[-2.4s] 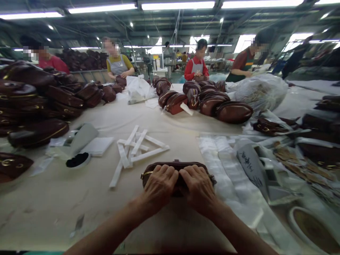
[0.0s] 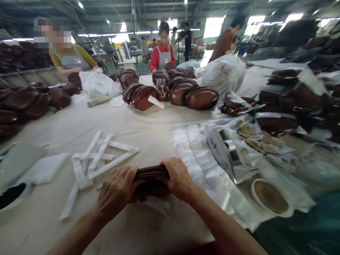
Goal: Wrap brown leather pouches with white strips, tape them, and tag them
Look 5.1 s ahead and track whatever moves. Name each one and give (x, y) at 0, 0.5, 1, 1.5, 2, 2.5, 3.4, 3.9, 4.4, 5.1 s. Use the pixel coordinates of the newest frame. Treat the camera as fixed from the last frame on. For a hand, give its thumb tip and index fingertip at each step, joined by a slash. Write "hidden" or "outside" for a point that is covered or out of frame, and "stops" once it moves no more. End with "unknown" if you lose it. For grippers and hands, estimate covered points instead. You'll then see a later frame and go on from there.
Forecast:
brown leather pouch: (150, 181) (150, 181) (149, 182) (150, 177) (151, 179) (150, 177) (152, 175) (146, 177) (140, 178) (125, 172)
left hand: (142, 177)/(139, 171) (143, 180)/(139, 175) (145, 181)/(139, 178) (145, 178)/(138, 178) (146, 178)/(139, 180) (145, 176)/(138, 178) (144, 174)/(138, 177) unknown
right hand: (158, 174)/(160, 168) (160, 202)/(152, 191) (156, 199)/(149, 199) (150, 193)/(147, 188) (146, 192)/(149, 186) (154, 195)/(150, 196) (146, 193)/(145, 184) (220, 178)/(217, 171) (270, 192)/(271, 189) (165, 183)/(168, 172)

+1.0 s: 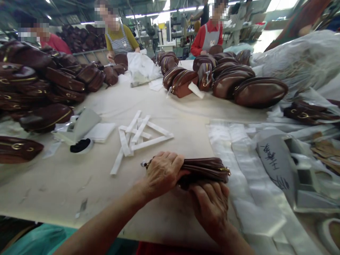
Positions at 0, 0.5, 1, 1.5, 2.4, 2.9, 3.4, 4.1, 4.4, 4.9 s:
brown leather pouch: (192, 172) (194, 167) (195, 169) (192, 167) (195, 166) (188, 165) (182, 165) (168, 155) (193, 172) (189, 167)
left hand: (191, 170)/(181, 164) (191, 167)/(181, 164) (191, 167)/(181, 166) (187, 164)/(179, 163) (188, 163)/(180, 163) unknown
right hand: (196, 191)/(190, 188) (192, 183)/(189, 177) (187, 181)/(190, 175) (193, 186)/(190, 185) (188, 181)/(188, 173) (287, 198)/(285, 188) outside (198, 176)/(203, 166) unknown

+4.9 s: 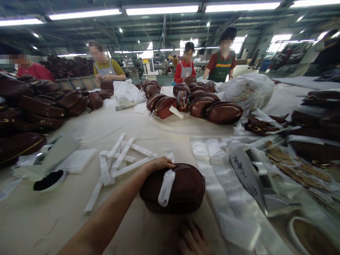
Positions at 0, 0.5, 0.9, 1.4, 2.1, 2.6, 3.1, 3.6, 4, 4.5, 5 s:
brown leather pouch: (173, 188) (173, 184) (175, 185) (175, 187) (172, 183) (179, 181) (178, 183) stops
narrow folded white strip: hidden hidden hidden (142, 150) (134, 148) (143, 136) (145, 159) (148, 165) stops
left hand: (176, 168)/(170, 171) (172, 163)/(170, 168) (175, 162)/(172, 165) (173, 162)/(170, 163) (172, 161)/(173, 155) (175, 162)/(172, 162) (175, 162)/(171, 160) (173, 161)/(171, 162) stops

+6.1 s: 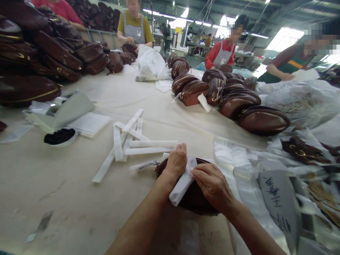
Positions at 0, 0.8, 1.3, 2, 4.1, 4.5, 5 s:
brown leather pouch: (190, 186) (195, 186) (196, 186) (197, 186) (198, 189) (199, 187) (197, 184)
wide translucent white strip: (191, 165) (195, 166) (195, 169) (198, 174) (205, 175) (204, 175) (198, 173)
long white strip: hidden hidden hidden hidden hidden (195, 225) (204, 217)
left hand: (180, 152)/(185, 150) (185, 174)/(198, 173) (192, 179)/(192, 180) (191, 205)/(200, 204) (190, 200)/(209, 189) (191, 203)/(204, 188) (191, 210)/(202, 187)
right hand: (196, 174)/(189, 175) (194, 179)/(193, 182) (195, 183)/(194, 182) (200, 185)/(195, 186) unknown

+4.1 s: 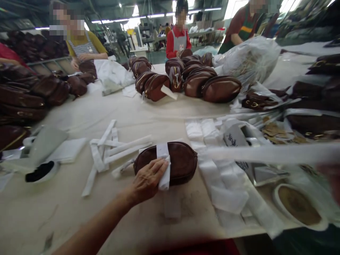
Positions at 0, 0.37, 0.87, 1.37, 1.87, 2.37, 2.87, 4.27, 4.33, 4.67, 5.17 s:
long white strip: hidden (171, 191) (179, 183) (172, 183) (168, 183) (140, 188) stops
left hand: (162, 175)/(172, 161) (164, 177)/(170, 162) (168, 183)/(170, 162) (164, 179)/(168, 163) (164, 179)/(170, 167) (165, 179)/(170, 167) (164, 179)/(170, 166) (164, 179)/(170, 167) (164, 179)/(170, 169) (165, 180)/(170, 172) (166, 180)/(171, 174)

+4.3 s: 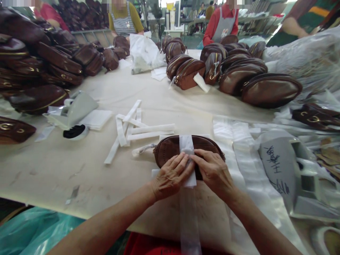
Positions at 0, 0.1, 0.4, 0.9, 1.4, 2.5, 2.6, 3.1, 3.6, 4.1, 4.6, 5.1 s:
left hand: (184, 173)/(193, 164) (184, 173)/(193, 165) (184, 174)/(191, 168) (186, 175)/(192, 171) (185, 177)/(192, 172) (193, 188)/(192, 175) (193, 187)/(192, 176) (189, 181)/(192, 176) (190, 182)/(193, 176) (180, 183)/(188, 182) (184, 189)/(189, 179) (187, 171)/(192, 164)
right hand: (201, 161)/(191, 155) (199, 160)/(190, 156) (198, 159)/(190, 157) (195, 165)/(188, 164) (196, 168)/(189, 170) (198, 177)/(188, 170) (198, 177)/(188, 169) (209, 235)/(189, 221) (195, 240)/(182, 230) (195, 168)/(187, 171) (188, 155)/(188, 160) (190, 154)/(189, 157)

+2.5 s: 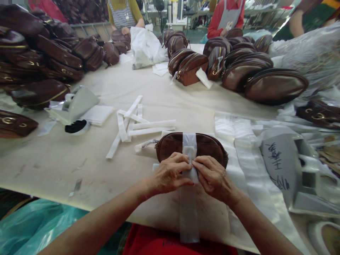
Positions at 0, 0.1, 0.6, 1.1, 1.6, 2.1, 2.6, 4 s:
brown leather pouch: (191, 154) (191, 154) (191, 156) (191, 156) (190, 154) (190, 151) (190, 149) (186, 150)
left hand: (194, 183)/(192, 170) (194, 181)/(192, 171) (190, 175)/(192, 170) (190, 176)/(193, 171) (180, 177)/(188, 177) (185, 183)/(190, 173) (188, 166)/(193, 159) (188, 167)/(196, 162)
right hand: (199, 172)/(189, 165) (198, 171)/(189, 164) (208, 227)/(189, 213) (195, 231)/(183, 222) (196, 163)/(188, 165) (189, 150)/(189, 155) (191, 149)/(190, 153) outside/(333, 193)

